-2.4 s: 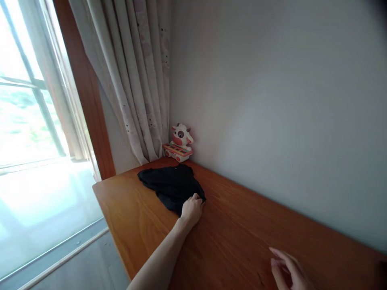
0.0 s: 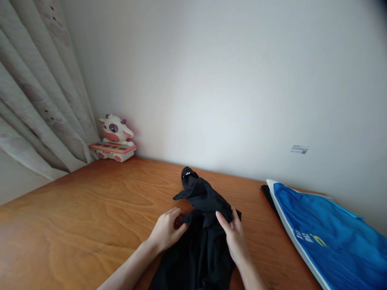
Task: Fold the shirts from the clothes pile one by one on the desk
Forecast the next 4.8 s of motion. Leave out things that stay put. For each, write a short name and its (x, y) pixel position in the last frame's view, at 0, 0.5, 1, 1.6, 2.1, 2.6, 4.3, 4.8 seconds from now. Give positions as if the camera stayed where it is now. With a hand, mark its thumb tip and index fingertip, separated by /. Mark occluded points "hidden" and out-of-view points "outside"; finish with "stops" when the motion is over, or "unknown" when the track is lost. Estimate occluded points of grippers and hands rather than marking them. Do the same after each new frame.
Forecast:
black T-shirt with pink print: (203, 235) (197, 225) (199, 231) (199, 240) (200, 243) (207, 240) (217, 255) outside
left hand: (184, 221)/(186, 219) (152, 189)/(153, 189) (166, 202)/(165, 206) (164, 202)/(168, 195) (178, 201)/(176, 203) (172, 183)/(172, 186) (218, 272)/(224, 254) unknown
right hand: (216, 213)/(217, 206) (258, 209)/(264, 211) (251, 211)/(255, 217) (236, 214)/(237, 204) (224, 218)/(229, 212) (249, 207)/(254, 213) (233, 235)/(216, 248) (255, 242)/(244, 219)

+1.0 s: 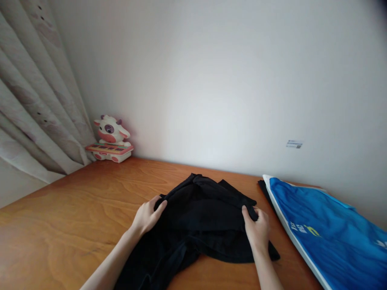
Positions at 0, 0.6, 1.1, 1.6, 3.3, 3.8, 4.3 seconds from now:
black T-shirt with pink print: (197, 227) (197, 236) (198, 239) (204, 235) (212, 248) (244, 281) (267, 261)
left hand: (164, 200)/(163, 205) (162, 200)/(166, 193) (176, 199)/(174, 201) (169, 182)/(169, 184) (213, 265)/(219, 247) unknown
right hand: (246, 206)/(251, 211) (232, 209)/(234, 199) (221, 214)/(226, 208) (244, 202)/(249, 208) (228, 228)/(212, 242) (247, 234)/(238, 213) (284, 218)/(267, 200)

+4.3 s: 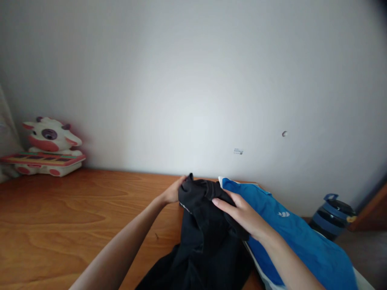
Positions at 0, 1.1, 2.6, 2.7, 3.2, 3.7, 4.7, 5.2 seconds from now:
black T-shirt with pink print: (206, 240) (168, 214) (171, 254) (171, 254) (165, 242) (164, 240) (159, 248) (165, 237)
right hand: (213, 203)/(207, 193) (221, 165)/(219, 159) (226, 256)/(228, 253) (215, 230)/(216, 227) (200, 198)/(200, 204) (211, 202)/(215, 193) (210, 212)/(213, 215) (193, 205)/(199, 210)

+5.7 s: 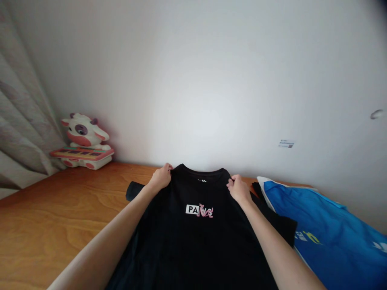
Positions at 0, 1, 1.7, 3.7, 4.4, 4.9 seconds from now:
black T-shirt with pink print: (197, 242) (191, 248) (191, 254) (199, 249) (220, 244) (226, 249)
left hand: (170, 174)/(172, 171) (146, 179)/(144, 181) (144, 189)/(143, 187) (168, 187)/(166, 189) (174, 186)/(178, 179) (188, 193)/(191, 190)

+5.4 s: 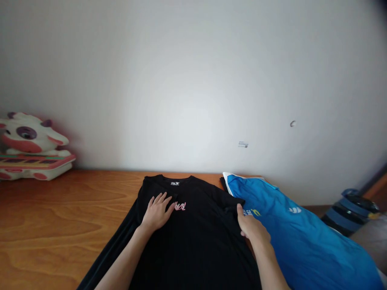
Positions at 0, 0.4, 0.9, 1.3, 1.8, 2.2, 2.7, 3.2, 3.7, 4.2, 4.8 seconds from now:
black T-shirt with pink print: (181, 242) (177, 243) (175, 244) (178, 243) (180, 239) (179, 240) (179, 236) (185, 233) (179, 236) (178, 239) (178, 247)
left hand: (174, 205)/(172, 197) (173, 205)/(172, 198) (178, 195)/(172, 190) (177, 199)/(174, 195) (191, 180)/(189, 182) (195, 189)/(191, 183) (198, 183)/(194, 183) (204, 181)/(201, 181) (198, 187)/(193, 185) (187, 188)/(189, 183) (182, 217)/(189, 205)
right hand: (238, 203)/(238, 223) (215, 203)/(215, 200) (201, 225)/(193, 219) (210, 228)/(196, 217) (217, 225)/(206, 207) (210, 223)/(200, 214) (204, 223)/(198, 218) (208, 222)/(202, 213) (224, 219)/(213, 206) (218, 223)/(205, 213) (189, 226)/(191, 212)

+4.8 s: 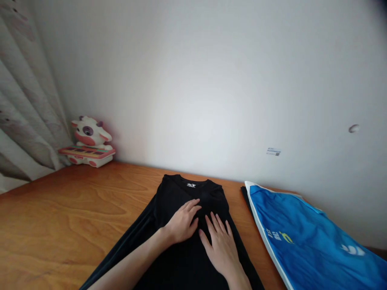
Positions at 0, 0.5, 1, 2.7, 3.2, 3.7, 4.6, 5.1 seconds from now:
black T-shirt with pink print: (187, 248) (173, 256) hidden hidden (180, 272) (190, 271) (185, 235) (174, 267)
left hand: (195, 219)/(202, 209) (128, 234)/(127, 236) unknown
right hand: (201, 230)/(204, 216) (212, 235)/(214, 225) unknown

